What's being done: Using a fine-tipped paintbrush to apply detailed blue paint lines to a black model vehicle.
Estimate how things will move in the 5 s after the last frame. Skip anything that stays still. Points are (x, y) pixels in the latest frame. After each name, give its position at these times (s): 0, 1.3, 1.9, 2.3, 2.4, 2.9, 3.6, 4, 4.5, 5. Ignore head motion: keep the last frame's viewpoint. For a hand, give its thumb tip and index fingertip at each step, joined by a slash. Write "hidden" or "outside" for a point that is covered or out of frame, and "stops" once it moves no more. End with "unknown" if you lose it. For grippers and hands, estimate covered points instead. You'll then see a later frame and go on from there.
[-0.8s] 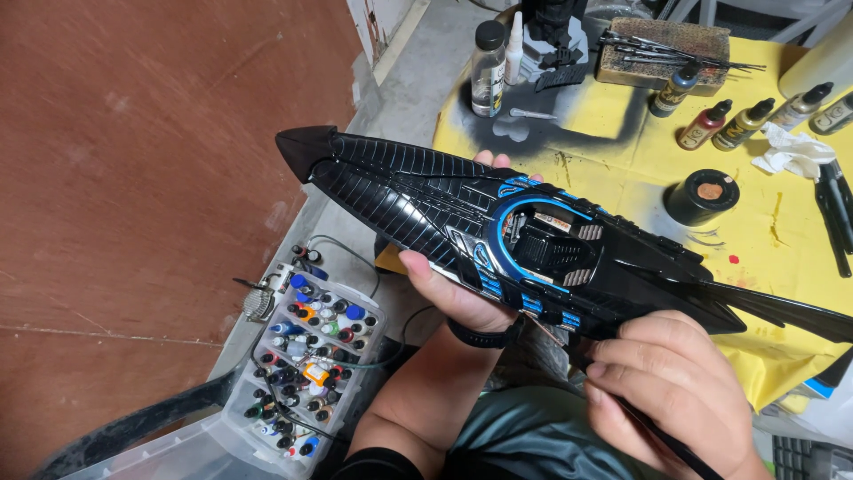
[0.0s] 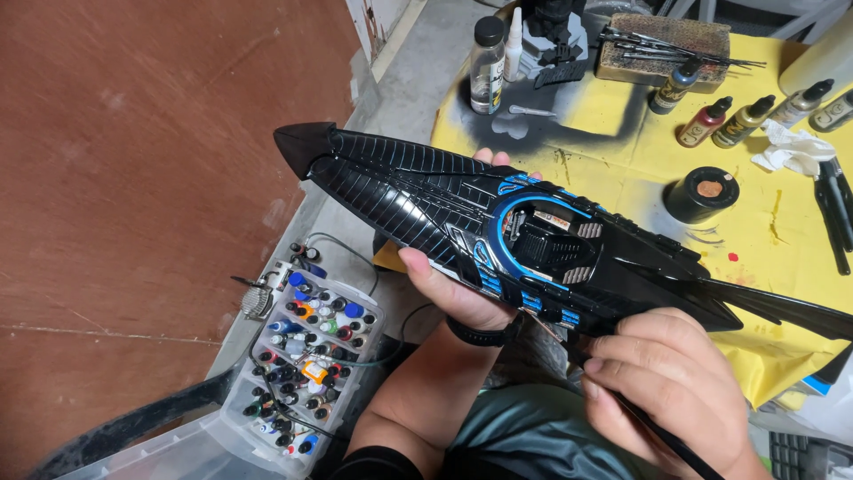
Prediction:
black and blue model vehicle: (533, 241) (545, 245) (549, 247) (550, 246) (550, 246) (550, 245) (550, 247) (558, 244) (567, 251) (568, 250)
fine-tipped black paintbrush: (625, 403) (610, 395) (603, 396) (604, 396) (604, 396) (603, 395) (609, 394) (737, 402) (689, 428) (670, 416)
left hand: (407, 250)/(483, 160) (419, 260)/(487, 166) (425, 260)/(492, 167) (426, 262)/(494, 169) (424, 262)/(493, 170) (426, 262)/(496, 168) (430, 261)/(500, 165) (428, 229)/(494, 163) (439, 224)/(520, 162) (433, 227)/(520, 161)
right hand: (581, 387)/(595, 365) (576, 391)/(586, 364) (562, 378)/(575, 354) (563, 377)/(575, 354) (562, 377)/(574, 353) (564, 378)/(575, 355) (575, 390)/(589, 362) (703, 400)/(714, 382) (656, 426)/(664, 400) (631, 404)/(640, 383)

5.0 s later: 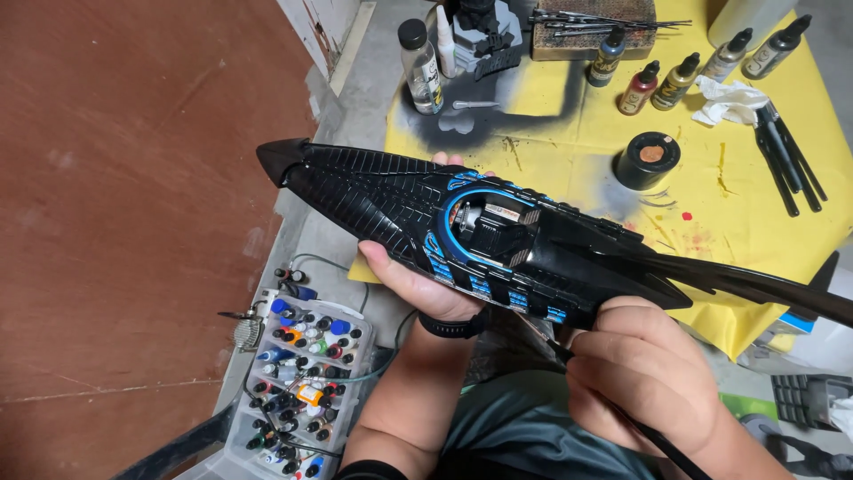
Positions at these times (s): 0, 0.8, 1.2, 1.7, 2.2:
black and blue model vehicle: (501, 241) (497, 241) (496, 241) (497, 238) (413, 205)
fine-tipped black paintbrush: (606, 393) (599, 392) (601, 392) (624, 397) (725, 382)
left hand: (366, 240)/(440, 162) (364, 241)/(438, 161) (364, 241)/(437, 161) (365, 237)/(432, 161) (288, 244)/(318, 169)
right hand: (570, 387)/(576, 364) (560, 380)/(568, 358) (561, 379)/(570, 360) (583, 381)/(592, 363) (721, 390)/(732, 372)

